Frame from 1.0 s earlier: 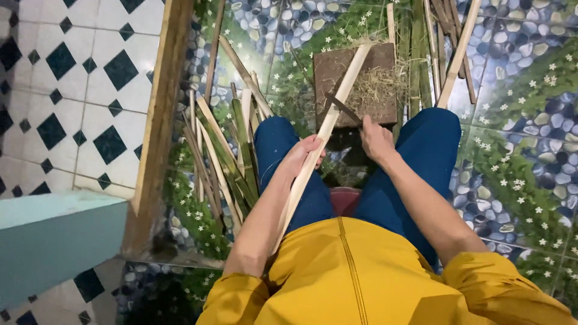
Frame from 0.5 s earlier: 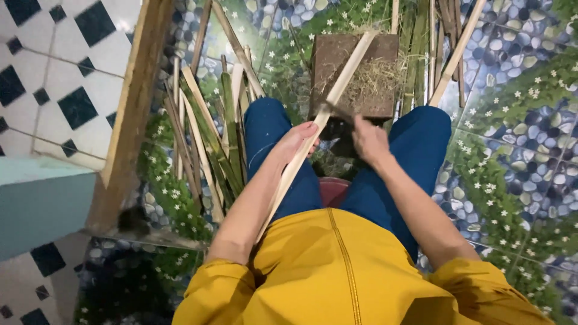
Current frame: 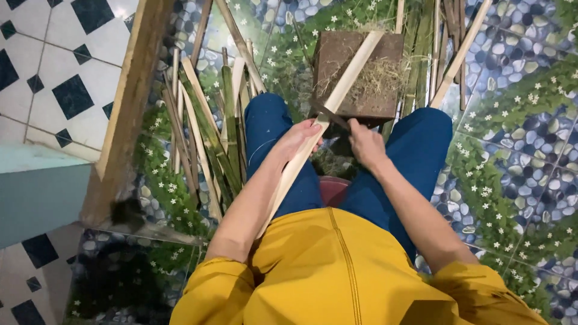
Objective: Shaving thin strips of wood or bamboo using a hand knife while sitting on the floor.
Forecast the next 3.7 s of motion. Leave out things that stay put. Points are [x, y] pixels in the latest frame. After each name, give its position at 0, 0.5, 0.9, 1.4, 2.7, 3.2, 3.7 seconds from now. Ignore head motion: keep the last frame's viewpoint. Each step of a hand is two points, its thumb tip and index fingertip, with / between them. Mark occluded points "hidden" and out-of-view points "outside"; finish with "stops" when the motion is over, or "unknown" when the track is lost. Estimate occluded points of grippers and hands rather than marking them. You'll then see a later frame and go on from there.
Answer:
dark-bladed hand knife: [343, 124] [367, 96] [372, 92] [363, 95] [357, 98] [401, 61] [352, 124]
left hand: [321, 126]/[323, 123] [320, 132]/[321, 125] [318, 125]/[321, 117] [319, 115]/[324, 110] [318, 127]/[322, 118] [315, 139]/[321, 128] [319, 132]/[319, 122]
right hand: [349, 138]/[352, 127] [372, 110]/[373, 106] [375, 107]/[379, 100] [362, 113]/[367, 107] [365, 116]/[368, 109] [397, 74]/[400, 70] [362, 138]/[361, 127]

